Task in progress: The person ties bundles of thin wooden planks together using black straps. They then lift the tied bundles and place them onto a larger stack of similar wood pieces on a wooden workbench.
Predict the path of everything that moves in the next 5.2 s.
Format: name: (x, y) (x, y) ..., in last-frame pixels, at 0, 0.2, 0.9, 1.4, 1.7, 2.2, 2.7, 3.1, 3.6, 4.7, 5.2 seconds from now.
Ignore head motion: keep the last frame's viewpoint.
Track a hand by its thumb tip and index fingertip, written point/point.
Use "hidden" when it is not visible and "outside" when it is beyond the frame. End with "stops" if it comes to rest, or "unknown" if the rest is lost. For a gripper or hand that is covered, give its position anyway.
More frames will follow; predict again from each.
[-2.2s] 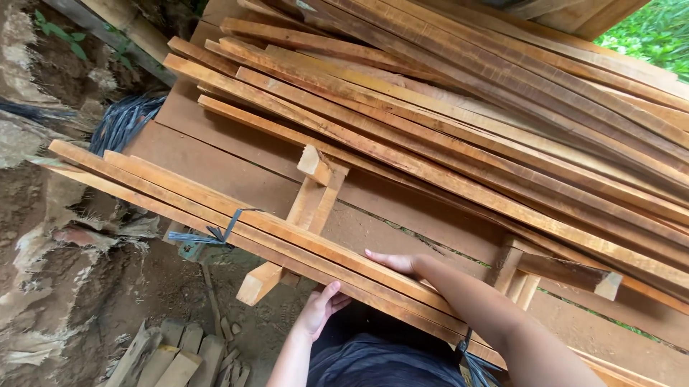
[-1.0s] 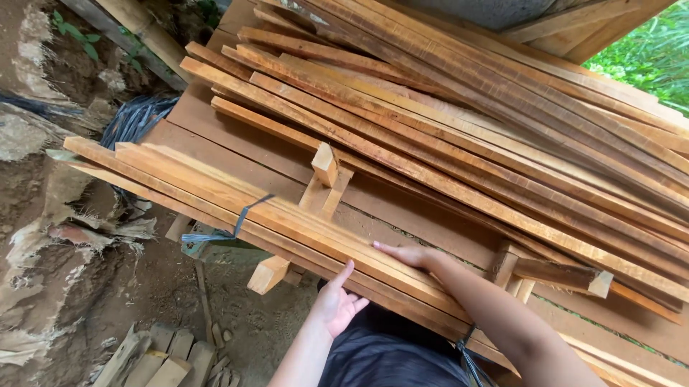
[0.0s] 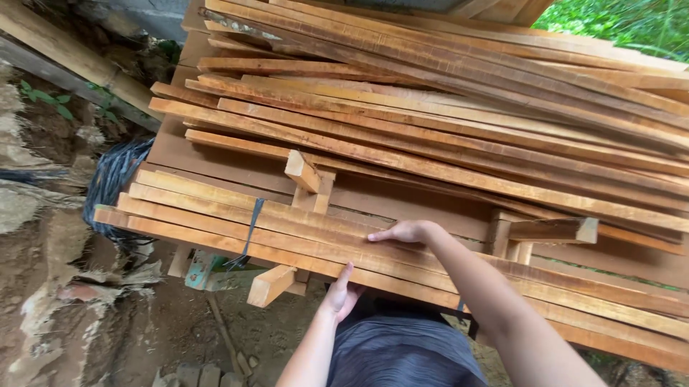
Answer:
bundle of thin wooden planks tied with black straps: (361, 256) (362, 253) (378, 253) (383, 255) (386, 252) (390, 255) (399, 262) (381, 260) (359, 258) (357, 238) (362, 245)
left hand: (348, 263)/(360, 257) (350, 262)/(361, 256) (469, 256)/(455, 259) (508, 264)/(469, 246) (508, 260)/(474, 244) (514, 264)/(486, 238) (396, 294)/(413, 249) (392, 293)/(409, 254) (399, 290)/(389, 258) (216, 224)/(218, 231) (215, 224)/(215, 235)
right hand: (368, 240)/(378, 241) (369, 238)/(377, 236) (453, 296)/(446, 315) (506, 289)/(477, 277) (513, 285)/(483, 266) (508, 290)/(476, 278) (441, 247)/(460, 227) (398, 228)/(410, 233) (368, 225)/(377, 222) (227, 205)/(258, 201) (228, 212)/(248, 190)

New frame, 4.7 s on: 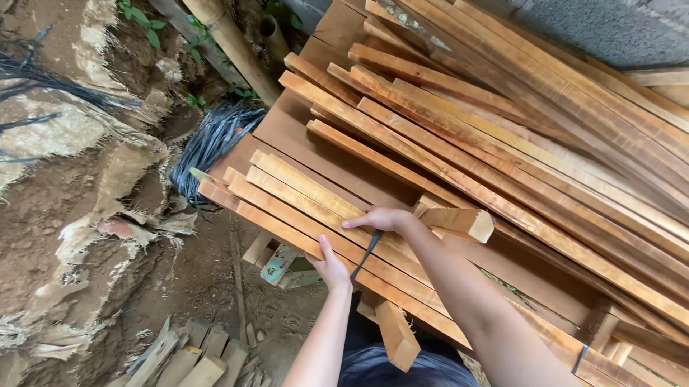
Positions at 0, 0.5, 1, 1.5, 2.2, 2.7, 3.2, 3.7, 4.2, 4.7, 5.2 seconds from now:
bundle of thin wooden planks tied with black straps: (468, 310) (471, 319) (480, 344) (469, 329) (465, 325) (482, 328) (486, 361) (482, 360) (477, 350) (491, 356) (461, 329)
left hand: (321, 239)/(312, 239) (322, 240)/(309, 243) (409, 302)/(400, 279) (505, 346)/(492, 297) (510, 353)/(487, 300) (509, 362)/(501, 300) outside/(508, 354) (481, 383)/(499, 355) (473, 376)/(492, 340) (525, 380)/(494, 334) outside/(578, 365)
right hand: (346, 228)/(361, 223) (346, 236)/(360, 210) (516, 342)/(527, 327) (543, 363)/(565, 340) (524, 338)/(519, 320) (545, 370)/(552, 335) outside outside outside outside outside

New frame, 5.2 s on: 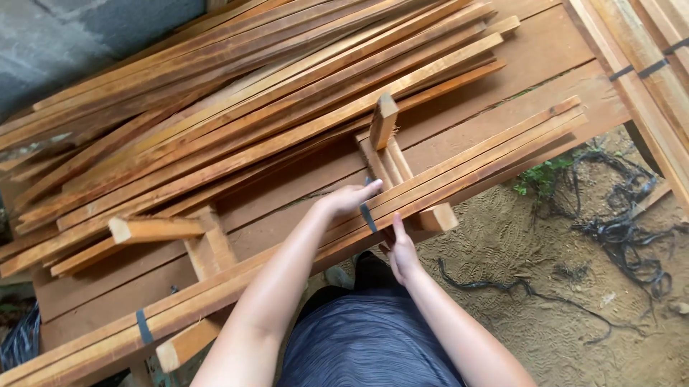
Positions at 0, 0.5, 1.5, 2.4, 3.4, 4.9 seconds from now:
bundle of thin wooden planks tied with black straps: (285, 263) (283, 266) (294, 271) (271, 292) (238, 293) (264, 284)
left hand: (379, 185)/(373, 194) (387, 190)/(381, 200) (300, 294)/(284, 246) (297, 297)/(268, 263) (113, 363)/(145, 329) (258, 330)/(271, 326)
right hand: (398, 217)/(385, 215) (389, 204)/(374, 210) (307, 284)/(311, 236) (287, 282)/(316, 262) (103, 332)/(137, 317) (252, 260)/(274, 253)

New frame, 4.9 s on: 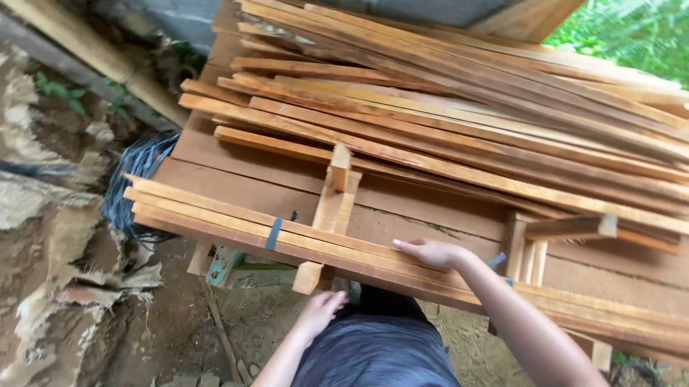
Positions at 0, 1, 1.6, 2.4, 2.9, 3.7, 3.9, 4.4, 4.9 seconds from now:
bundle of thin wooden planks tied with black straps: (390, 269) (401, 275) (406, 270) (408, 259) (415, 254) (421, 255) (417, 254) (426, 258) (419, 262)
left hand: (341, 294)/(345, 298) (420, 280)/(416, 290) (414, 272)/(415, 280) (406, 273)/(404, 280) (480, 267)/(467, 258) (503, 259)/(468, 245) (501, 263)/(468, 246) (475, 284)/(475, 244) (443, 303)/(461, 261)
right hand: (397, 244)/(399, 246) (408, 253)/(408, 272) (408, 247)/(407, 266) (412, 245)/(436, 248) (481, 298)/(470, 303) (534, 290)/(499, 277) (532, 291)/(501, 281) (489, 305)/(479, 312) (452, 238)/(469, 253)

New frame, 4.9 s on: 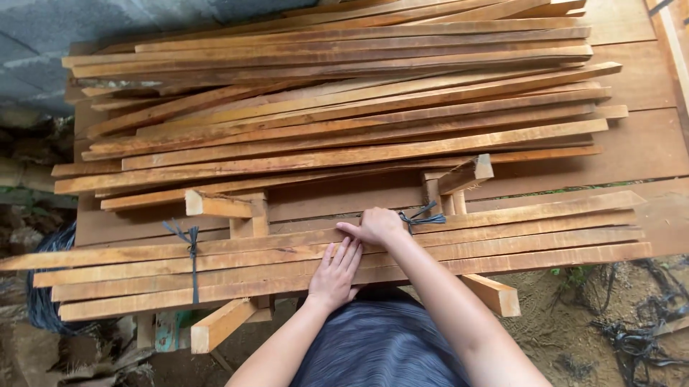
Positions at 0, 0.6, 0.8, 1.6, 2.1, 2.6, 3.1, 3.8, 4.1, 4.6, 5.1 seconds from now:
bundle of thin wooden planks tied with black straps: (321, 260) (317, 266) (310, 265) (295, 255) (274, 252) (263, 250) (295, 262) (303, 267) (304, 268) (295, 262) (302, 264)
left hand: (358, 290)/(358, 245) (354, 291)/(355, 249) (353, 284)/(342, 251) (154, 276)/(182, 273) (166, 279)/(180, 282) (160, 279)/(179, 278) (231, 317)/(236, 314) (290, 276)/(300, 278) (293, 276)/(304, 278) (276, 271)/(288, 269) (251, 286)/(263, 283)
right hand: (337, 228)/(369, 232) (330, 234)/(355, 236) (319, 237)/(331, 226) (166, 258)/(198, 240) (163, 259)/(195, 253) (171, 250)/(177, 221) (335, 236)/(341, 217) (335, 236)/(349, 229) (337, 234)/(351, 229) (330, 239)/(353, 222) (345, 253)/(352, 230)

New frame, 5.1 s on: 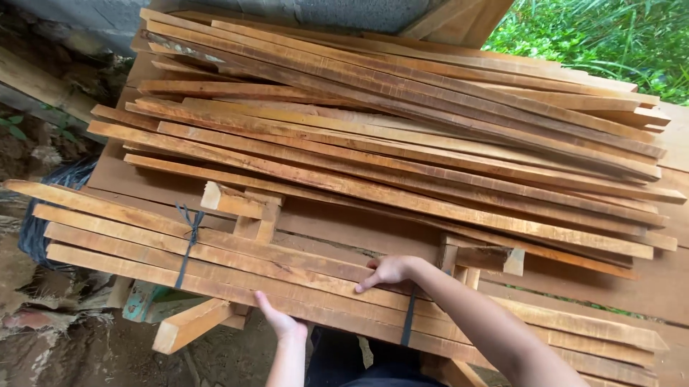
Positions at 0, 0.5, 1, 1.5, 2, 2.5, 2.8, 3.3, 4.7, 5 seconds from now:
bundle of thin wooden planks tied with black straps: (312, 288) (314, 282) (320, 307) outside outside outside outside outside outside outside
left hand: (257, 293)/(267, 288) (254, 299)/(265, 288) (243, 328)/(264, 301) outside/(367, 335) outside/(589, 381) outside outside outside outside outside
right hand: (358, 293)/(370, 267) (362, 289)/(372, 258) (389, 313)/(407, 262) outside/(551, 380) outside outside outside outside outside outside

